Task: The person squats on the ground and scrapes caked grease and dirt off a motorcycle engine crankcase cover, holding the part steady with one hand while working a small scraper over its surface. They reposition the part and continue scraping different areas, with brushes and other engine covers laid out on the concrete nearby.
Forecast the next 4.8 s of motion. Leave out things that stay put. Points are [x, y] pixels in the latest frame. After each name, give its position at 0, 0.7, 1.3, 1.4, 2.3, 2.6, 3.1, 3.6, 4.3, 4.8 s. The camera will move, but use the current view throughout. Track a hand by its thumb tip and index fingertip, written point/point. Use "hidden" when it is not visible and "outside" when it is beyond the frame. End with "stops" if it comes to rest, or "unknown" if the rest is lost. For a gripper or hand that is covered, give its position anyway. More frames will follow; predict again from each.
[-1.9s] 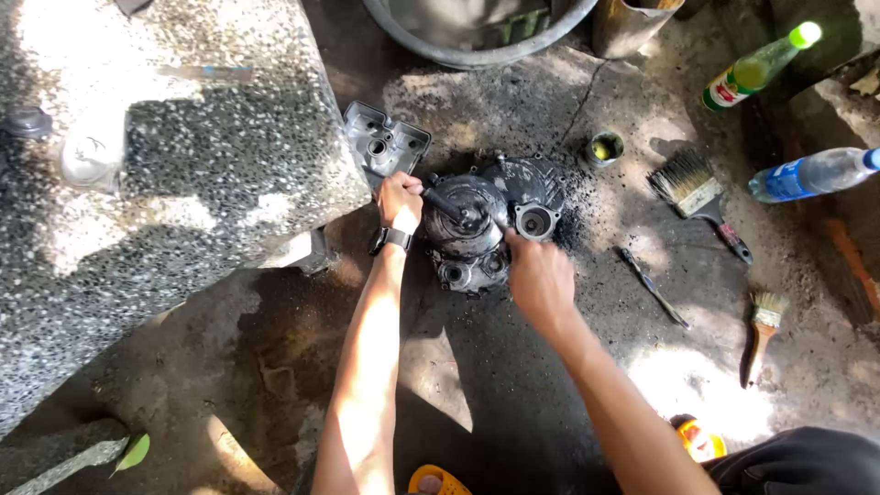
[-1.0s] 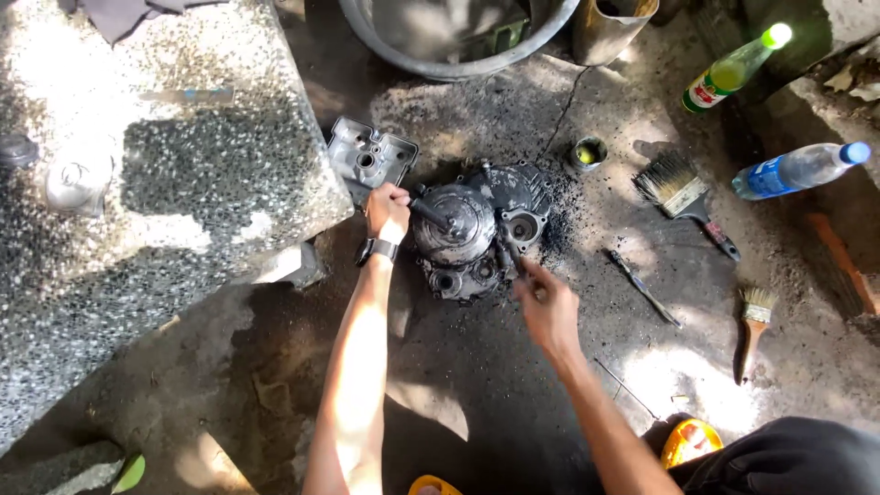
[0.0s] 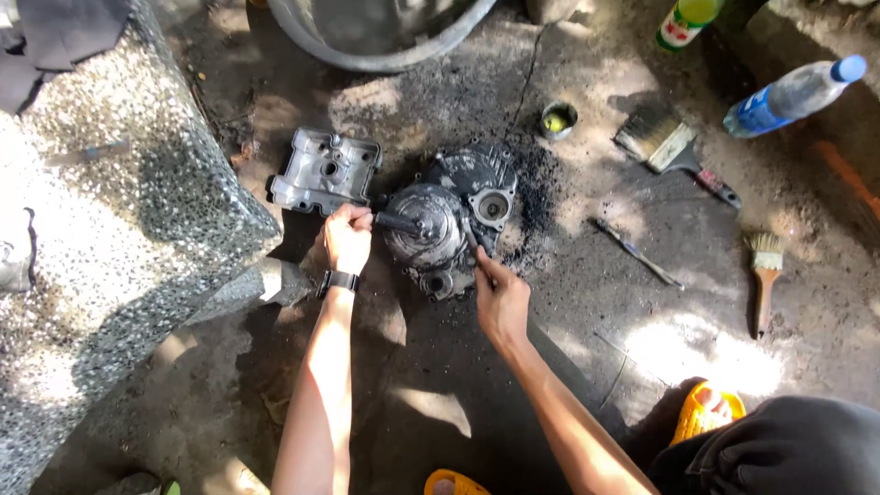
long thin wire brush: [484, 267] [482, 296] [488, 291] [489, 274] [489, 272] [490, 269] [491, 259] [527, 270] [497, 280] [487, 284]
right hand: [479, 270]/[481, 250] [473, 292]/[473, 278] [485, 293]/[484, 277] [487, 279]/[485, 261] [489, 272]/[485, 259] [487, 269]/[485, 254] [487, 254]/[483, 243] [527, 268]/[520, 258] [496, 290]/[494, 268] [488, 283]/[484, 271]

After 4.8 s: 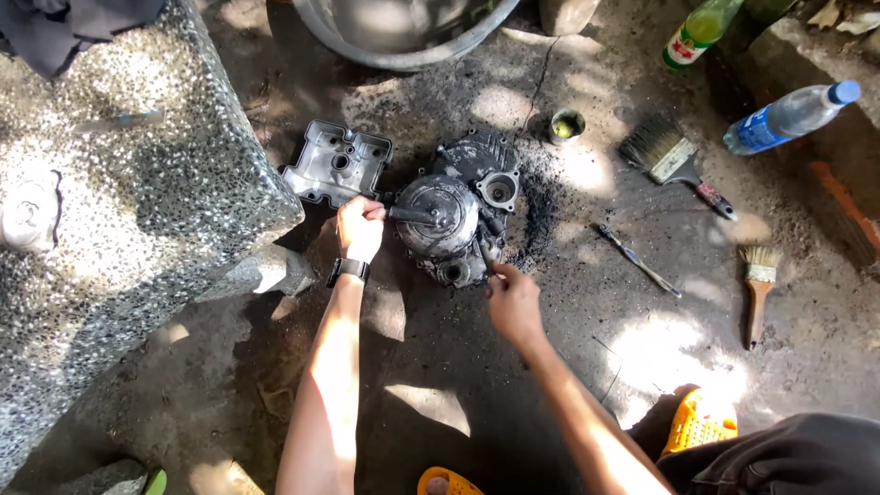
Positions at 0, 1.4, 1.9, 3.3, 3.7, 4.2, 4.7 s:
long thin wire brush: [496, 279] [516, 271] [500, 300] [489, 304] [492, 304] [497, 263] [496, 260]
right hand: [497, 278]/[494, 266] [520, 279]/[506, 255] [495, 280]/[493, 274] [483, 295]/[488, 282] [487, 299]/[488, 286] [477, 269]/[466, 256] [477, 262]/[466, 252]

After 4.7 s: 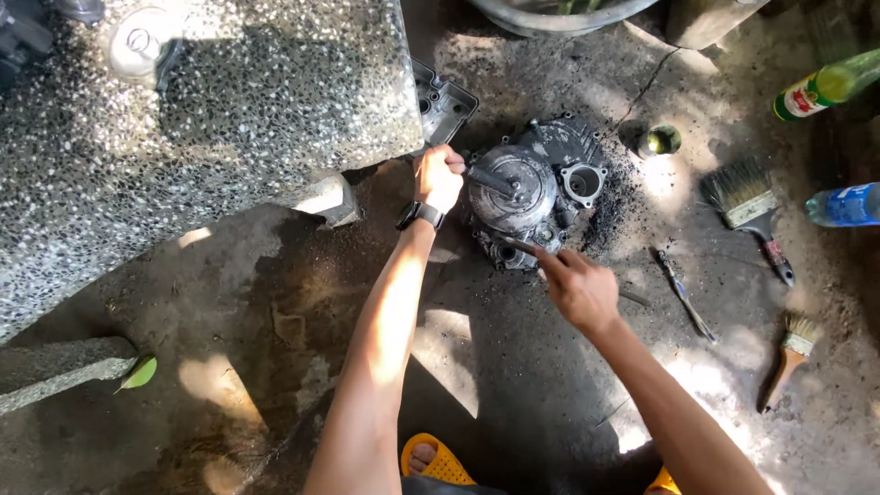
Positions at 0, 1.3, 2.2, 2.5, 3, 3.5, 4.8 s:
long thin wire brush: [564, 267] [578, 270] [560, 260] [558, 259] [571, 257] [606, 252] [529, 283]
right hand: [543, 263]/[534, 249] [561, 268]/[551, 255] [538, 255]/[535, 241] [542, 255]/[538, 240] [549, 247]/[546, 236] [591, 245]/[587, 231] [526, 279]/[503, 247]

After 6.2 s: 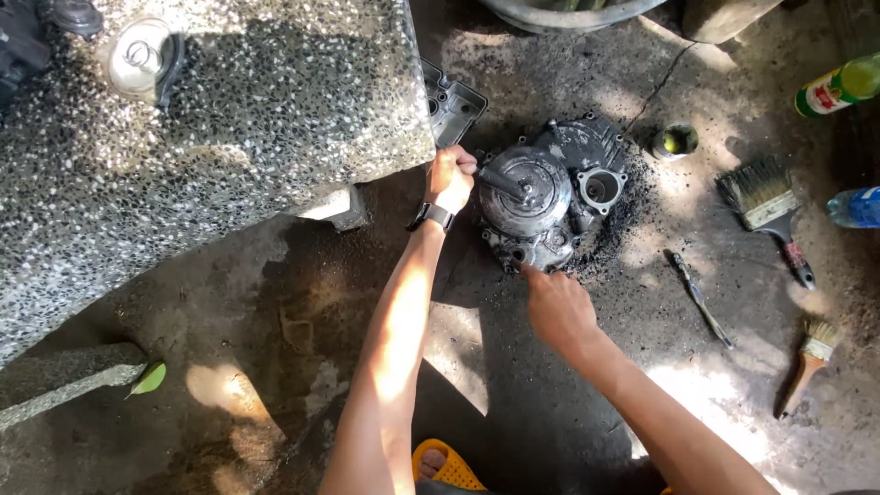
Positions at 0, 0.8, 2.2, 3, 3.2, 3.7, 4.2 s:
long thin wire brush: [547, 292] [592, 275] [575, 262] [549, 302] [541, 326] [547, 308] [541, 340]
right hand: [541, 290]/[525, 266] [578, 276]/[547, 255] [563, 273]/[537, 251] [539, 293]/[535, 283] [529, 316]/[526, 306] [537, 295]/[533, 285] [536, 332]/[533, 322]

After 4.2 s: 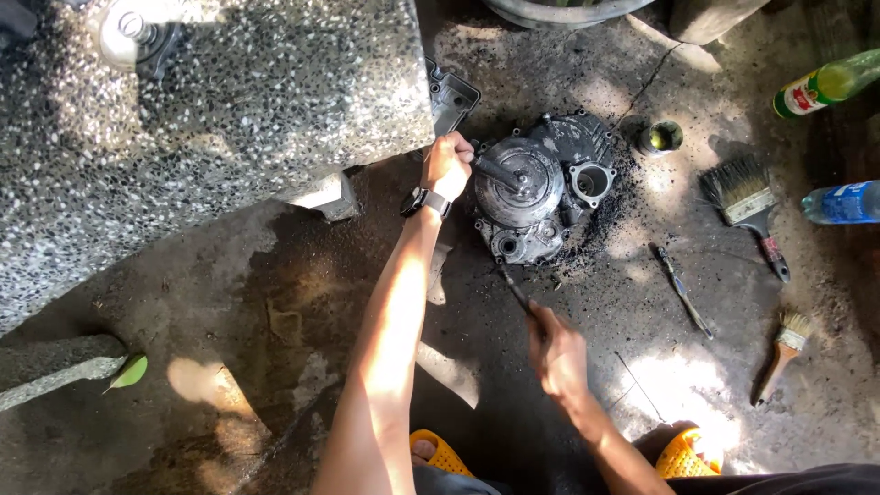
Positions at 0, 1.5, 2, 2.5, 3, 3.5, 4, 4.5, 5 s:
long thin wire brush: [538, 325] [489, 304] [492, 298] [500, 312] [548, 287] [584, 288] [597, 277] [583, 265] [581, 261]
right hand: [533, 317]/[529, 307] [483, 283]/[492, 275] [485, 284]/[495, 277] [492, 297]/[503, 287] [531, 271]/[527, 262] [573, 275]/[559, 264] [582, 270]/[575, 260] [567, 259]/[549, 250] [558, 258]/[549, 247]

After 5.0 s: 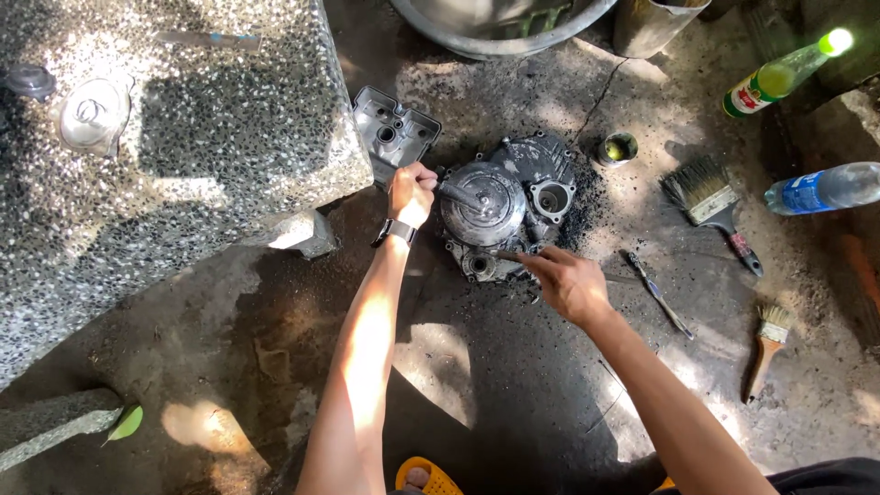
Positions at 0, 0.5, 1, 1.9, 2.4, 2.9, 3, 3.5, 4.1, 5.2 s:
long thin wire brush: [553, 267] [565, 259] [545, 259] [558, 325] [546, 331] [541, 330] [526, 329] [547, 339] [541, 303] [501, 318]
dark flat metal scraper: [437, 186] [433, 185] [434, 186] [429, 185] [433, 189] [428, 189] [430, 189] [423, 192] stops
engine crankcase cover: [503, 206] [499, 205] [499, 205] [496, 205] [497, 209] [493, 207] [495, 208] [489, 210] stops
left hand: [426, 181]/[431, 175] [421, 181]/[429, 175] [421, 181]/[429, 175] [419, 179]/[423, 176] [421, 183]/[425, 180] [416, 188]/[422, 183] [418, 186]/[424, 180] [416, 186]/[417, 183] stops
right hand: [530, 267]/[520, 257] [540, 255]/[526, 247] [528, 254]/[504, 246] [545, 312]/[544, 301] [533, 317]/[530, 308] [523, 322]/[521, 312] [509, 320]/[505, 309] [536, 332]/[537, 318] [541, 306]/[541, 290] [503, 307]/[507, 292]

